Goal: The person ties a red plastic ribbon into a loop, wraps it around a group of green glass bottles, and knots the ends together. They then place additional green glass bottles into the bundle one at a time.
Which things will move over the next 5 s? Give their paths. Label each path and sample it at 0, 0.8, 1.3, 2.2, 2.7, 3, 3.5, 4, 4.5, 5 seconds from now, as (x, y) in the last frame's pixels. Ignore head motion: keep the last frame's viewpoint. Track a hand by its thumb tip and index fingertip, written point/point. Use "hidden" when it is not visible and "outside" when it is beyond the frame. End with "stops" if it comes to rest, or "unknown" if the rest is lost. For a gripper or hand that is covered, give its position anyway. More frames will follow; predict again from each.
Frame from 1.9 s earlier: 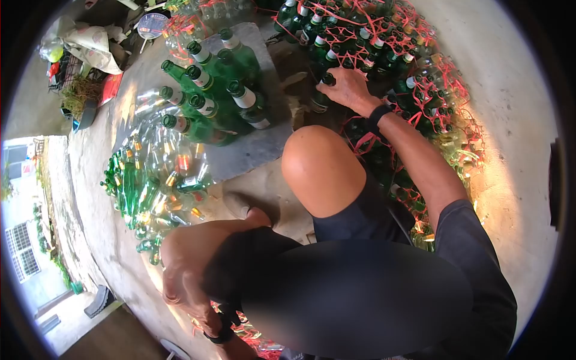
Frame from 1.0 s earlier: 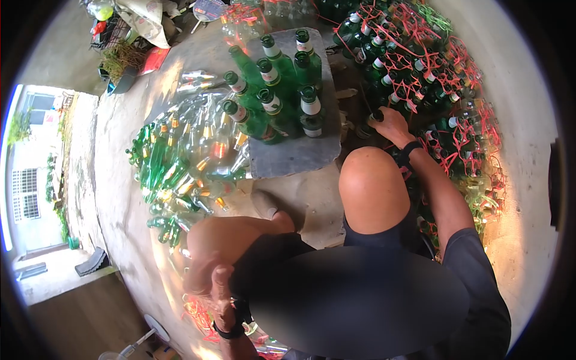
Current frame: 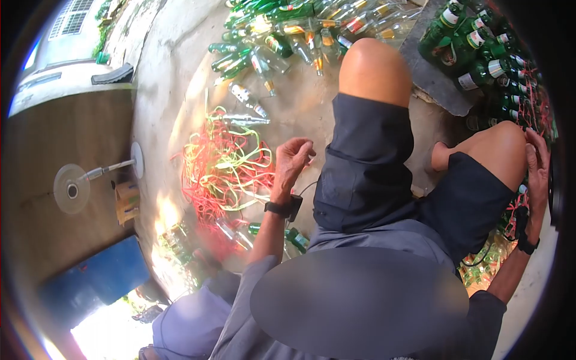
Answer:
red plastic ribbon: (256, 166) (287, 167) (291, 166) (274, 164) (295, 157) (310, 157) (328, 170) (355, 180) (368, 165) (370, 171)
left hand: (309, 143)/(312, 143) (296, 174)/(293, 167) (313, 166)/(308, 155) (301, 165)/(300, 158) (296, 174)/(292, 163) (309, 184)/(300, 164) (311, 182)/(308, 165) (281, 163)/(288, 164) (262, 167)/(267, 168) (255, 174)/(261, 173)
right hand: (532, 145)/(529, 131) (522, 140)/(523, 124) (523, 144)/(526, 128) (519, 139)/(522, 122) (407, 196)/(403, 158) (338, 201)/(330, 167) (360, 187)/(363, 193) (418, 186)/(415, 201) (522, 158)/(508, 160) unknown

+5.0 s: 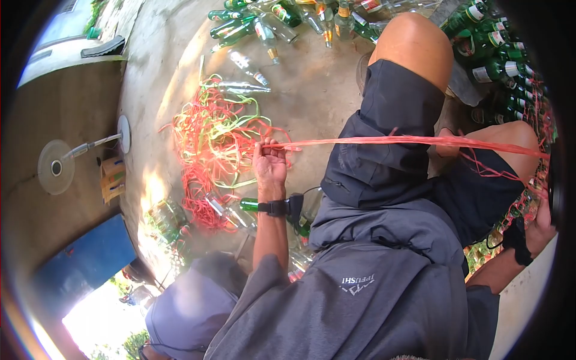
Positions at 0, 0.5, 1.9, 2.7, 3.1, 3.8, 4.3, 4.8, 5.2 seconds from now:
red plastic ribbon: (405, 139) (405, 153) (405, 117) (387, 131) (392, 124) (386, 122) (372, 137) (369, 140) (378, 137)
left hand: (255, 143)/(262, 142) (254, 143)/(259, 144) (338, 149)/(354, 142) (330, 138)/(320, 120) (330, 129)/(332, 128) (322, 127)/(320, 127) (336, 121)/(334, 118) (334, 103)/(330, 106) (319, 97)/(315, 101)

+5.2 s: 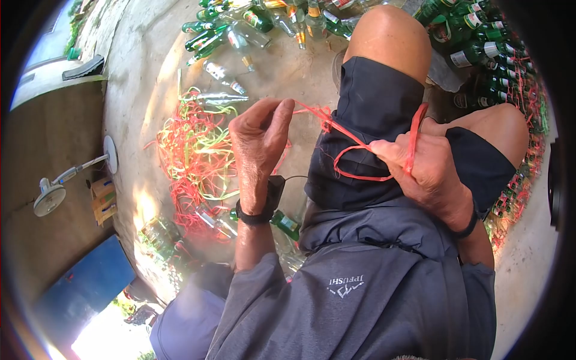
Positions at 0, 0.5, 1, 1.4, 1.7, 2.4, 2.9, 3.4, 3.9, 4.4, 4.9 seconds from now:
red plastic ribbon: (353, 138) (360, 125) (361, 136) (359, 153) (366, 165) (367, 150) (383, 136) (442, 60) (399, 161) (378, 126) (366, 120)
left hand: (289, 103)/(286, 108) (281, 119)/(277, 121) (338, 167)/(329, 158) (339, 149)/(350, 143) (337, 152)/(356, 153) (375, 183)/(381, 181) (393, 197)/(397, 178) (387, 199)/(389, 195) (287, 190)/(294, 208) (169, 167)/(188, 186) (135, 159)/(155, 170)
right hand: (388, 157)/(380, 145) (396, 136)/(394, 135) (401, 141)/(395, 144) (392, 175)/(385, 168) (396, 191)/(393, 174) (455, 170)/(464, 156) (378, 186)/(372, 164) (489, 122)/(456, 140) (531, 88)/(522, 88) (529, 90)/(517, 76) (538, 100)/(528, 86)

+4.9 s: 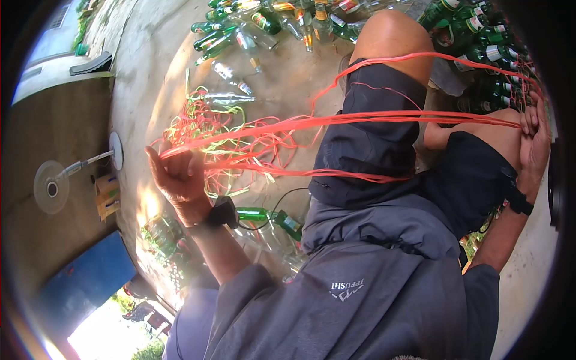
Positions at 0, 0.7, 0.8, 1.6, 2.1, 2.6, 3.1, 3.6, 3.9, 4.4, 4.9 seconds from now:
red plastic ribbon: (369, 117) (368, 110) (378, 110) (466, 96) (457, 93) (497, 107) (541, 144) (544, 156) (540, 158) (503, 131) (491, 155)
left hand: (143, 151)/(162, 163) (140, 149)/(162, 171) (159, 145)/(181, 172) (471, 167)/(485, 133) (255, 60)/(274, 68) (185, 71)/(191, 69) (198, 50)/(205, 52) (209, 41)/(211, 44) (230, 26)/(238, 31) (365, 49)/(356, 76) (482, 155)/(458, 140)

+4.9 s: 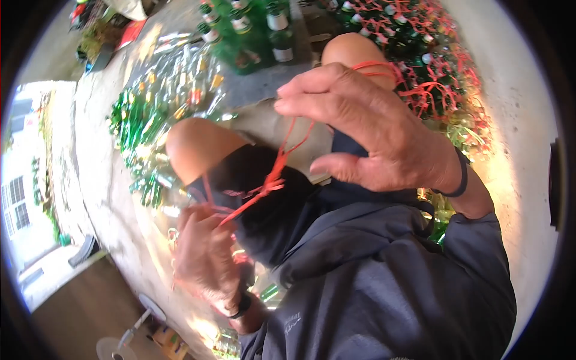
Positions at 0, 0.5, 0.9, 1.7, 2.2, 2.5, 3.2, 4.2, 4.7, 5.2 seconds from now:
red plastic ribbon: (277, 171) (267, 189) (262, 173) (245, 180) (246, 207) (247, 216) (231, 190) (262, 213) (257, 223) (232, 211)
left hand: (222, 223)/(221, 217) (246, 200)/(243, 206) (222, 218)/(221, 223) (199, 230)/(202, 235) (236, 222)/(232, 226) (237, 229)/(235, 232) (191, 237)/(202, 242) (194, 233)/(205, 245) (184, 240)/(197, 244) (175, 246)/(186, 253)
right hand: (320, 159)/(290, 107) (282, 193)/(285, 188) (407, 52)/(377, 46) (484, 32)/(486, 41) (266, 217)/(229, 193) (263, 209)/(269, 207) (375, 19)/(386, 46) (482, 36)/(484, 37) (292, 209)/(279, 198) (324, 119)/(335, 126)

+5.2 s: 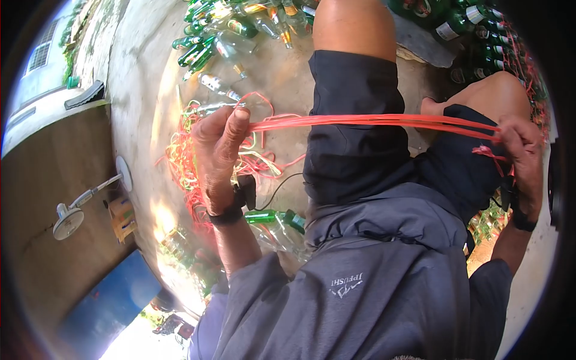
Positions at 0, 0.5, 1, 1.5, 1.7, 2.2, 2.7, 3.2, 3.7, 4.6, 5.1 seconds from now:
red plastic ribbon: (383, 120) (385, 114) (415, 108) (428, 104) (458, 101) (493, 123) (493, 146) (523, 144) hidden hidden hidden
left hand: (242, 110)/(245, 129) (223, 112)/(232, 130) (261, 84)/(259, 111) (296, 70)/(292, 87) (313, 64)/(307, 80) (426, 96)/(404, 99) (471, 108)/(447, 110) (496, 116)/(470, 121) unknown

